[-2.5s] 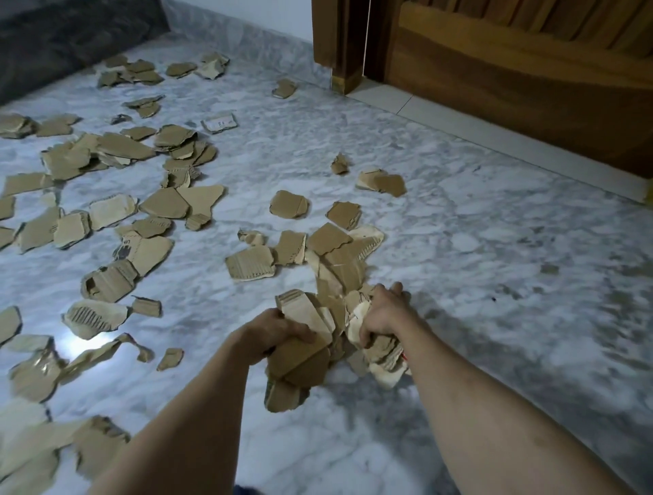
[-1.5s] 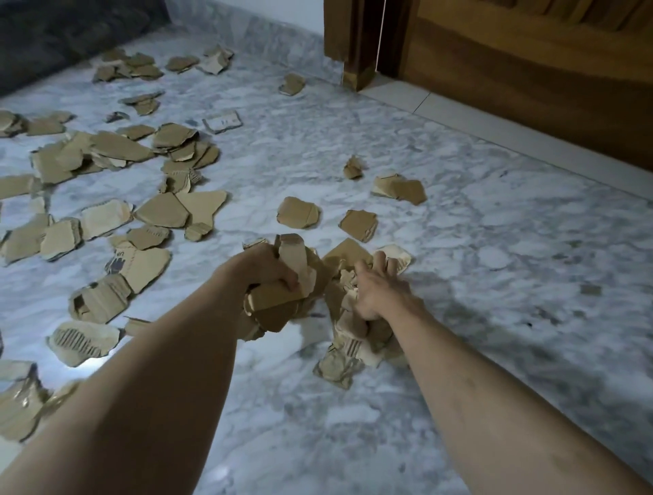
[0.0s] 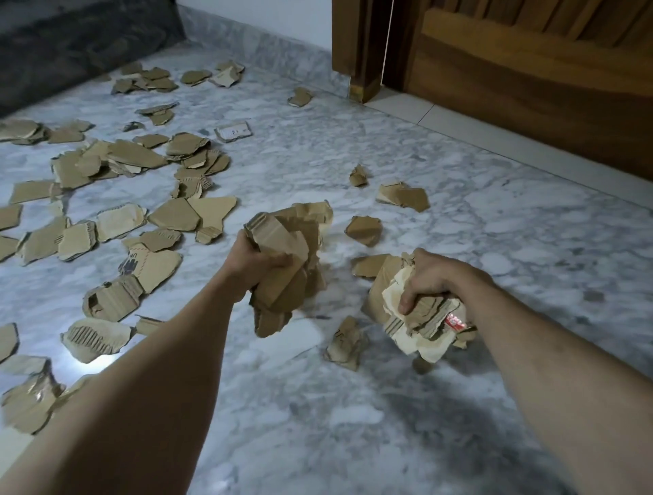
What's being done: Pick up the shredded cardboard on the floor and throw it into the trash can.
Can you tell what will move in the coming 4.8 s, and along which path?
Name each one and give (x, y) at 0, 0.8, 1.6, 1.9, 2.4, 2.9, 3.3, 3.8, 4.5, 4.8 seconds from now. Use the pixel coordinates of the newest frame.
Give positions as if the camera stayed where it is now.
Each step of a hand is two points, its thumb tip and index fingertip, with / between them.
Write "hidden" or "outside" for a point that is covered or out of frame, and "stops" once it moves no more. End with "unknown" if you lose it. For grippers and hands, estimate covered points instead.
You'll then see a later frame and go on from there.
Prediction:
bunch of brown cardboard scraps: (284, 267) (313, 285) (325, 287) (330, 286) (390, 265) hidden hidden hidden hidden hidden
bunch of cardboard scraps with red label: (420, 311) (410, 284) (401, 301) (415, 290) (502, 285) hidden hidden hidden hidden hidden
left hand: (290, 265)/(286, 241) (327, 285)/(315, 266) (336, 284)/(328, 267) (342, 279)/(334, 260) (415, 256)/(406, 240) unknown
right hand: (402, 315)/(412, 273) (390, 286)/(394, 238) (382, 298)/(405, 258) (404, 282)/(424, 260) (492, 257)/(506, 240) unknown

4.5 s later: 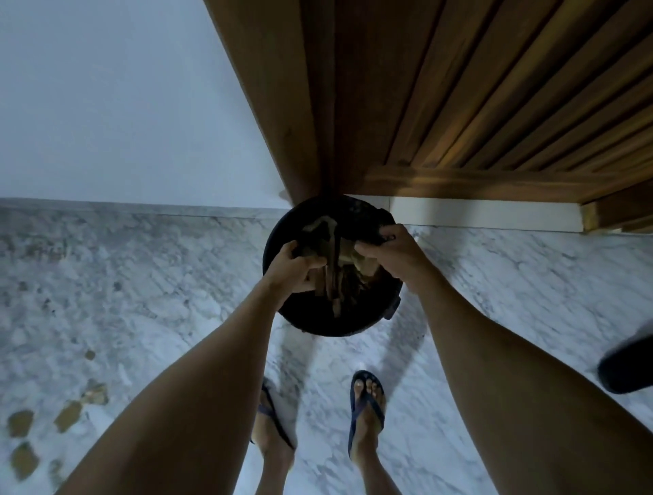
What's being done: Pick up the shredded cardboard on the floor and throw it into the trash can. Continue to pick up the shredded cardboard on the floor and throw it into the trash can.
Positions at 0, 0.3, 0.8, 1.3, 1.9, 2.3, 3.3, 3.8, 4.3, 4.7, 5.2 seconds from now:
bunch of cardboard scraps with red label: (355, 267) (338, 274) hidden hidden hidden hidden hidden hidden hidden hidden hidden
bunch of brown and cream cardboard scraps: hidden hidden (68, 415) (68, 415) (68, 415) (68, 415) (58, 418) (57, 418) (81, 381) (89, 369) (27, 446)
bunch of cardboard scraps with black print: hidden hidden (17, 424) (17, 424) (17, 424) (17, 424) (25, 403) outside outside (19, 401) outside
left hand: (324, 259)/(299, 239) (301, 270)/(281, 255) (26, 363)/(52, 355) outside outside (21, 413)/(46, 436) (51, 420)/(57, 422) (45, 414)/(53, 417) (71, 378)/(73, 377) (79, 363)/(86, 369) (21, 436)/(23, 437)
right hand: (354, 244)/(377, 232) (337, 244)/(360, 236) (50, 350)/(83, 317) outside outside outside (15, 408)/(5, 423) outside outside (10, 410)/outside outside

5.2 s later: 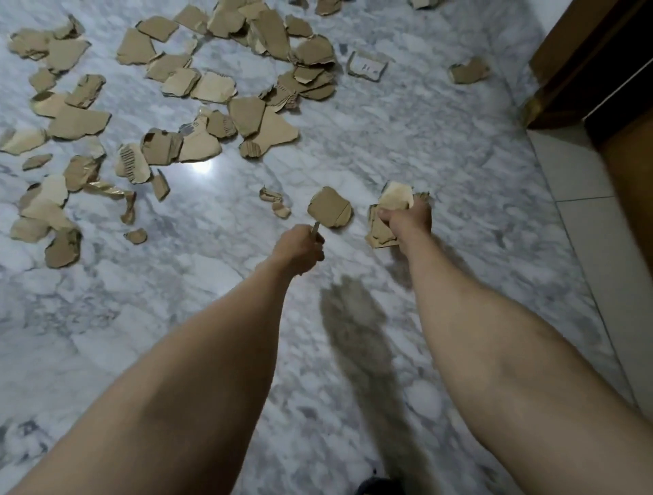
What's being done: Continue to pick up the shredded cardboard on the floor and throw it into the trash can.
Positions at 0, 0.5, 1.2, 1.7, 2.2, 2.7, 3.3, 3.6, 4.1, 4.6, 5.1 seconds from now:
bunch of brown and cream cardboard scraps: (315, 235) (333, 203) (299, 177) (164, 190) (163, 157) (191, 152) (201, 160) (189, 170) (173, 178) (94, 200) (88, 222)
bunch of cardboard scraps with black print: (388, 217) (407, 214) (375, 210) (270, 203) (229, 159) (259, 141) (246, 146) (236, 151) (206, 148) (146, 159) (137, 188)
left hand: (317, 250)/(319, 247) (344, 206)/(307, 195) (293, 185)/(296, 194) (142, 195)/(150, 201) (144, 162)/(154, 166) (165, 143)/(174, 147) (197, 136)/(181, 134) (194, 157)/(184, 150) (177, 155)/(180, 152) (83, 185)/(74, 183) (83, 196)/(44, 205)
right hand: (378, 209)/(399, 200) (395, 204)/(426, 190) (359, 197)/(387, 199) (257, 199)/(274, 184) (213, 152)/(234, 133) (239, 130)/(280, 108) (221, 136)/(249, 130) (218, 136)/(232, 123) (182, 145)/(187, 134) (137, 159)/(145, 149) (132, 188)/(152, 157)

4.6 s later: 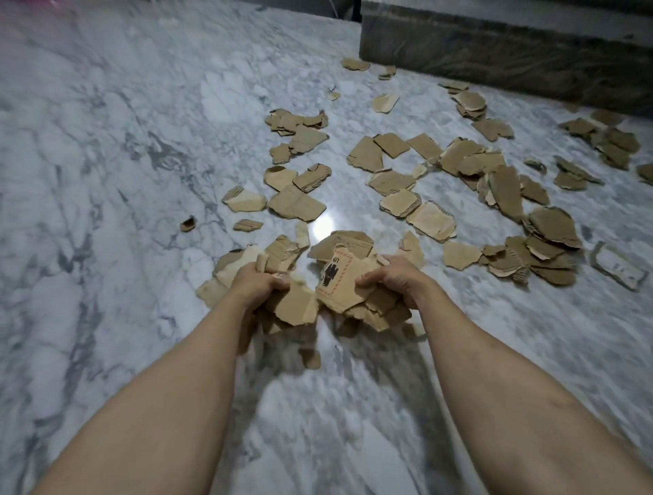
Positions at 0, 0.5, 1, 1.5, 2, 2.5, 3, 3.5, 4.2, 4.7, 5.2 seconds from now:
bunch of brown and cream cardboard scraps: (288, 301) (266, 316) (271, 302) (282, 291) (269, 271) (263, 275) (260, 289) (254, 279) (242, 274) (264, 295) (281, 321)
bunch of cardboard scraps with black print: (357, 284) (323, 298) (311, 304) (318, 297) (316, 266) (313, 248) (284, 247) (283, 243) (291, 217) (384, 215) (387, 254)
left hand: (289, 285)/(280, 277) (282, 294)/(237, 279) (286, 304)/(253, 286) (302, 286)/(293, 275) (280, 265)/(282, 259) (261, 266)/(258, 261) (268, 281)/(242, 255) (260, 278)/(236, 257) (247, 270)/(242, 255) (266, 290)/(264, 278) (286, 313)/(261, 299)
right hand: (354, 285)/(361, 273) (326, 303)/(352, 272) (302, 294)/(313, 277) (301, 279)/(301, 268) (304, 247)/(301, 249) (313, 255)/(314, 241) (280, 257)/(279, 217) (281, 258)/(282, 234) (282, 226)/(309, 205) (372, 219)/(380, 219) (362, 259)/(410, 246)

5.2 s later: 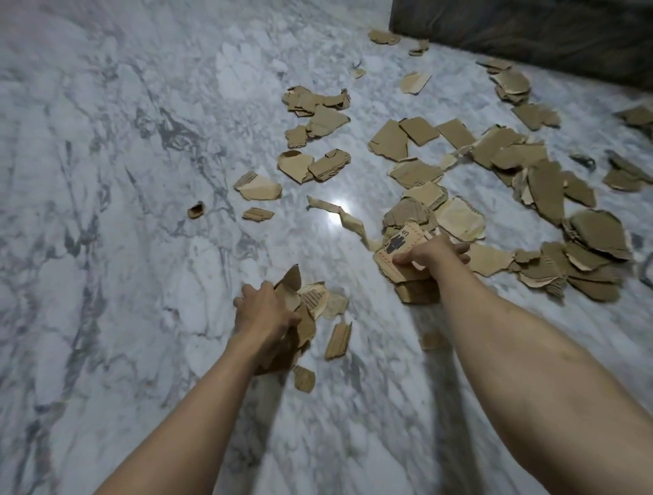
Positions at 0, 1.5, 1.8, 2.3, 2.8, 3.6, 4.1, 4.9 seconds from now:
bunch of brown and cream cardboard scraps: (290, 322) (284, 337) (316, 339) (344, 363) (340, 312) (374, 247) (365, 258) (274, 300)
bunch of cardboard scraps with black print: (408, 255) (399, 278) (396, 273) (422, 338) (420, 324) (464, 223) (450, 214) (331, 394)
left hand: (295, 314)/(270, 296) (297, 335)/(286, 313) (325, 336)/(319, 316) (357, 363)/(348, 339) (347, 313)/(341, 298) (382, 248)/(371, 233) (377, 253)/(361, 237) (277, 285)/(271, 281)
right hand: (381, 259)/(434, 247) (388, 300)/(412, 272) (385, 297)/(402, 278) (428, 366)/(431, 327) (425, 353)/(432, 332) (456, 234)/(473, 221) (449, 232)/(468, 210) (355, 380)/(352, 365)

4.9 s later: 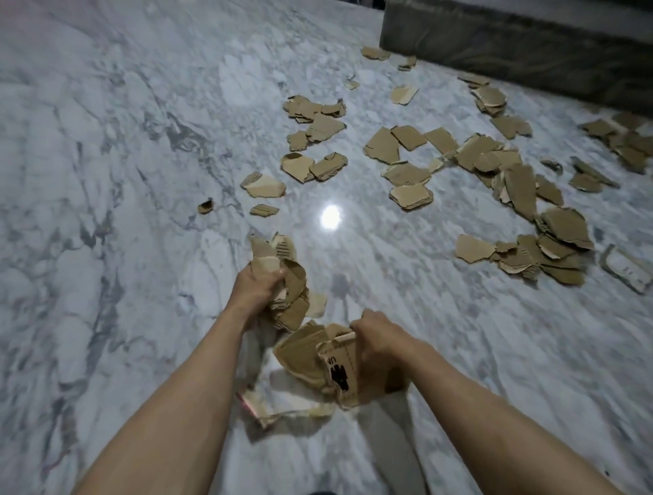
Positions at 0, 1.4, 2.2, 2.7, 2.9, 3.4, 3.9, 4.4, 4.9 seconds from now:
bunch of brown and cream cardboard scraps: (284, 284) (230, 328) (246, 252) (267, 199) (268, 199) (272, 184) (288, 151) (314, 164) (320, 161)
bunch of cardboard scraps with black print: (337, 365) (285, 326) (337, 227) (357, 173) (353, 179) (331, 169) (339, 171) (387, 125) (370, 136)
left hand: (287, 270)/(280, 267) (241, 312)/(236, 312) (246, 237)/(240, 236) (271, 184)/(234, 179) (274, 186)/(240, 185) (286, 177)/(267, 172) (302, 144)/(298, 141) (326, 154)/(306, 141) (332, 153)/(313, 143)
right hand: (358, 353)/(355, 340) (308, 321)/(297, 299) (327, 246)/(336, 224) (352, 189)/(359, 168) (350, 193)/(354, 178) (338, 162)/(334, 141) (350, 176)/(351, 163) (374, 134)/(383, 140) (362, 146)/(380, 148)

